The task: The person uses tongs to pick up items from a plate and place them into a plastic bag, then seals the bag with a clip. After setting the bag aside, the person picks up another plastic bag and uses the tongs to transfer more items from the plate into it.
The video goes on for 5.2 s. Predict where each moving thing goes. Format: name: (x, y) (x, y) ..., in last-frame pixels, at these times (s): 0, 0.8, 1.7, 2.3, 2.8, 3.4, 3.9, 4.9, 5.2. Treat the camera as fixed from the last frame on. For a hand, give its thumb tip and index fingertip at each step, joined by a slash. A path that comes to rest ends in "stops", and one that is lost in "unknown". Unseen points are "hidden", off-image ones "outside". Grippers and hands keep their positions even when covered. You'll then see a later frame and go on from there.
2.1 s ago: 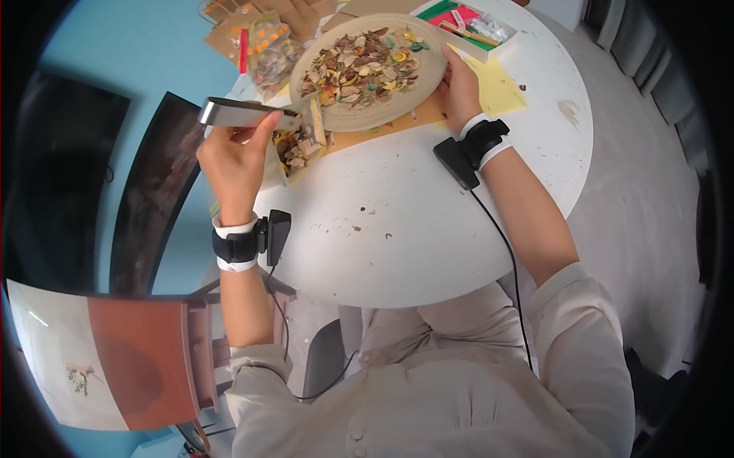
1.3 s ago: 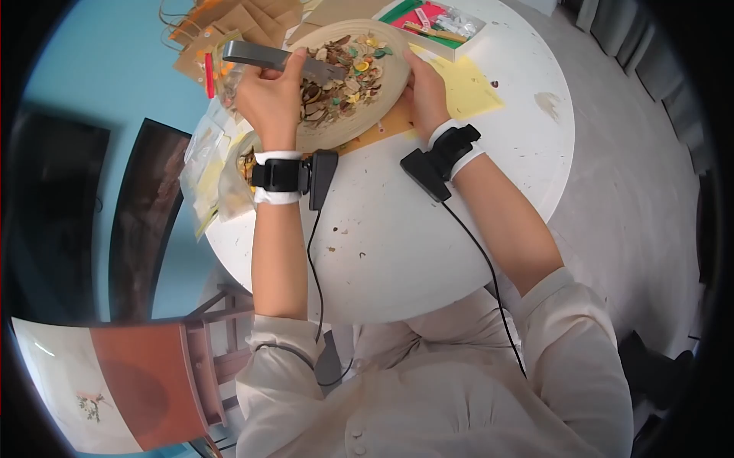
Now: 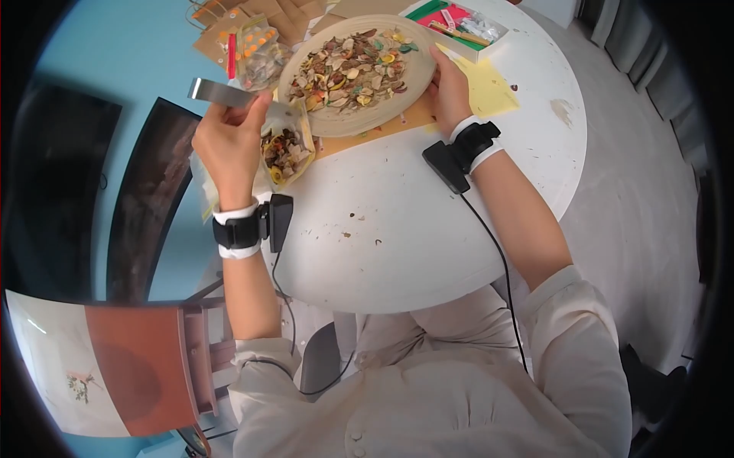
metal tongs: (235, 97) (364, 84) (400, 53) (391, 63) (328, 107) (425, 42) (389, 45) (284, 93) (302, 77)
clear zip bag with white dots and yellow-green seal: (279, 150) (279, 150) (220, 144) (234, 134) (270, 138) (278, 138) (272, 143) (262, 152) (260, 152)
left hand: (271, 94)/(250, 98) (346, 109)/(325, 76) (180, 130)/(184, 131) (186, 115)/(184, 107) (255, 122)/(241, 104) (265, 121)/(252, 100) (264, 122)/(253, 107) (254, 121)/(244, 111) (266, 125)/(247, 108)
right hand: (433, 47)/(421, 53) (339, 122)/(315, 67) (365, 67)/(376, 49) (365, 75)/(376, 51) (305, 130)/(307, 109) (399, 48)/(417, 42) (364, 53)/(394, 58) (271, 115)/(281, 99) (284, 97)/(295, 74)

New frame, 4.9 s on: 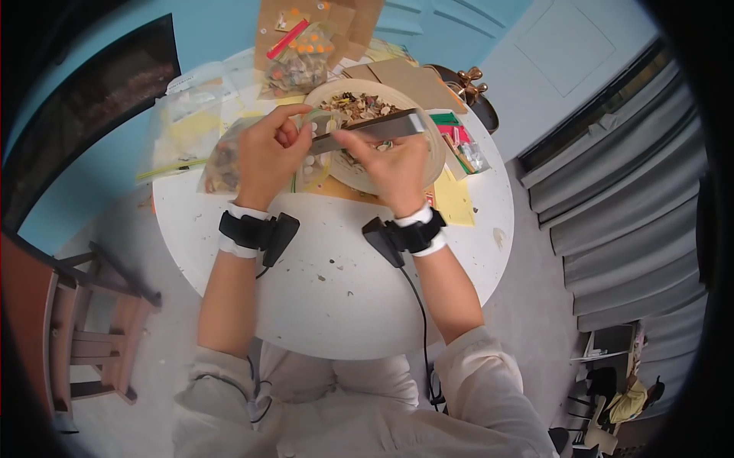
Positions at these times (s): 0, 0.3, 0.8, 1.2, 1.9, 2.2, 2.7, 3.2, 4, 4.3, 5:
metal tongs: (367, 132) (401, 136) (441, 130) (426, 132) (442, 141) (369, 143) (447, 145) (434, 145) (368, 135) (442, 139) (437, 152)
clear zip bag with white dots and yellow-green seal: (270, 155) (269, 153) (298, 150) (297, 150) (283, 152) (278, 151) (289, 149) (295, 149) (272, 151) (280, 151) (291, 151)
left hand: (310, 127)/(308, 110) (318, 140)/(317, 112) (312, 137)/(316, 113) (310, 135)/(316, 115) (306, 143)/(308, 112) (302, 136)/(304, 107) (297, 135)/(304, 109) stops
right hand: (342, 140)/(355, 131) (377, 139)/(391, 127) (420, 136)/(432, 129) (401, 136)/(410, 123) (425, 138)/(432, 132) (340, 154)/(352, 137) (428, 143)/(439, 144) (411, 142)/(423, 148) (343, 142)/(357, 129) (420, 135)/(431, 135) (415, 152)/(425, 151)

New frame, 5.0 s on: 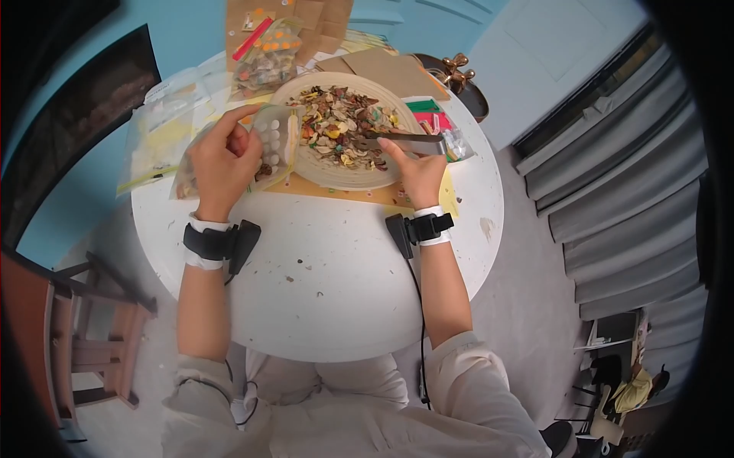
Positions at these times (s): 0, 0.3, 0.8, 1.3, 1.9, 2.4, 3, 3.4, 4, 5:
metal tongs: (407, 141) (400, 129) (336, 121) (385, 125) (389, 121) (323, 140) (436, 130) (403, 132) (401, 125) (409, 141)
clear zip bag with white dots and yellow-green seal: (247, 152) (236, 153) (223, 155) (226, 155) (224, 157) (220, 159) (229, 158) (229, 156) (221, 158) (242, 155)
left hand: (252, 133)/(254, 109) (249, 132)/(252, 106) (256, 133)/(255, 107) (277, 154)/(286, 125) (273, 152)/(281, 121) (264, 142)/(267, 110) stops
right hand: (382, 143)/(395, 140) (382, 126)/(394, 122) (309, 129)/(324, 113) (353, 133)/(366, 123) (367, 122)/(377, 117) (289, 160)/(304, 136) (431, 119)/(435, 127) (394, 127)/(403, 138) (395, 115)/(398, 118) (395, 139)/(403, 141)

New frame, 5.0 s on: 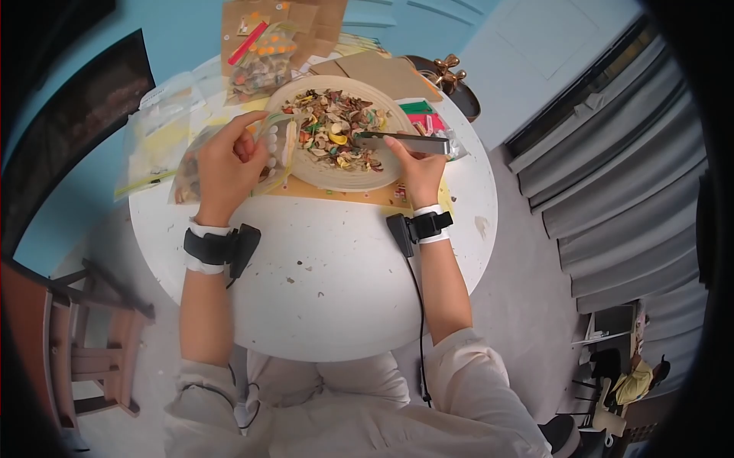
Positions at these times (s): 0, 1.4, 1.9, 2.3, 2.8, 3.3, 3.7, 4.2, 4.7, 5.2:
metal tongs: (404, 142) (372, 141) (390, 136) (379, 129) (357, 125) (384, 130) (395, 150) (387, 156) (392, 142) (312, 129)
clear zip bag with white dots and yellow-green seal: (241, 158) (227, 160) (226, 160) (222, 161) (218, 161) (226, 161) (240, 158) (234, 162) (222, 162) (219, 160)
right hand: (390, 140)/(398, 142) (351, 150)/(365, 141) (373, 132)/(383, 131) (354, 135)/(376, 142) (336, 125)/(348, 116) (369, 129)/(382, 121) (389, 146)/(396, 153) (367, 155)/(376, 153) (378, 136)/(385, 136) (283, 135)/(296, 120)

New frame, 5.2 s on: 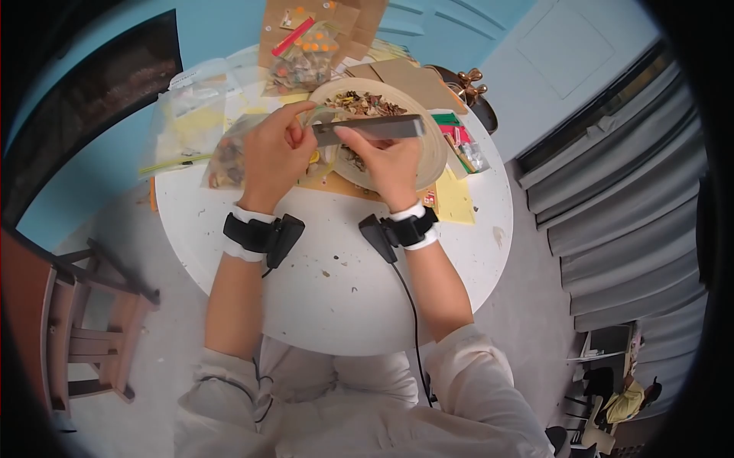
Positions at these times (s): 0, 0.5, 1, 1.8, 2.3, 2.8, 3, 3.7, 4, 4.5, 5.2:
metal tongs: (367, 129) (452, 122) (433, 132) (381, 129) (451, 151) (449, 155) (450, 152) (439, 141) (434, 148) (406, 138) (380, 104)
clear zip bag with white dots and yellow-green seal: (271, 148) (287, 148) (286, 147) (274, 148) (287, 149) (290, 149) (284, 149) (281, 149) (288, 149) (285, 148) (281, 146)
right hand: (339, 132)/(351, 119) (447, 115)/(452, 118) (418, 129)/(425, 132) (363, 129)/(371, 119) (438, 144)/(442, 148) (438, 150)/(443, 151) (436, 147)/(444, 143) (424, 137)/(433, 142) (418, 145)/(426, 149) (389, 140)/(399, 129) (357, 112)/(373, 119)

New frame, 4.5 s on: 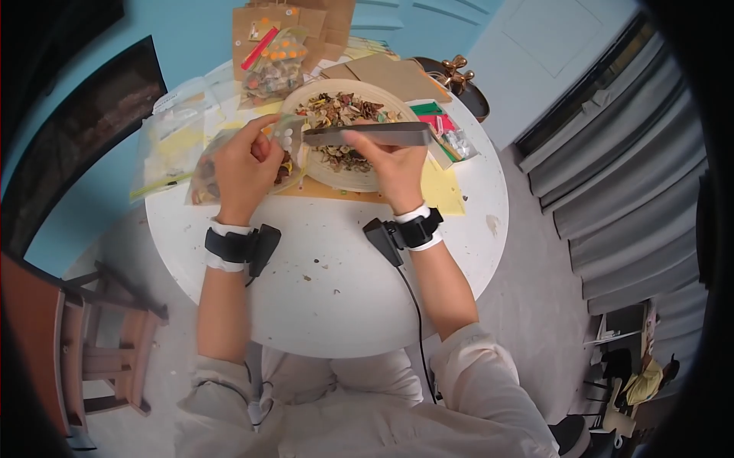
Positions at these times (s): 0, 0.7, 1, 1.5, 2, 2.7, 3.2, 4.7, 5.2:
metal tongs: (367, 134) (346, 103) (399, 120) (416, 137) (396, 147) (364, 130) (394, 139) (383, 131) (391, 135)
right hand: (348, 139)/(360, 126) (322, 115)/(341, 118) (379, 127)/(394, 129) (407, 132)/(414, 132) (372, 148)/(384, 148) (344, 130)/(354, 125) (381, 140)/(393, 132) (368, 128)/(377, 123) (380, 133)/(391, 125)

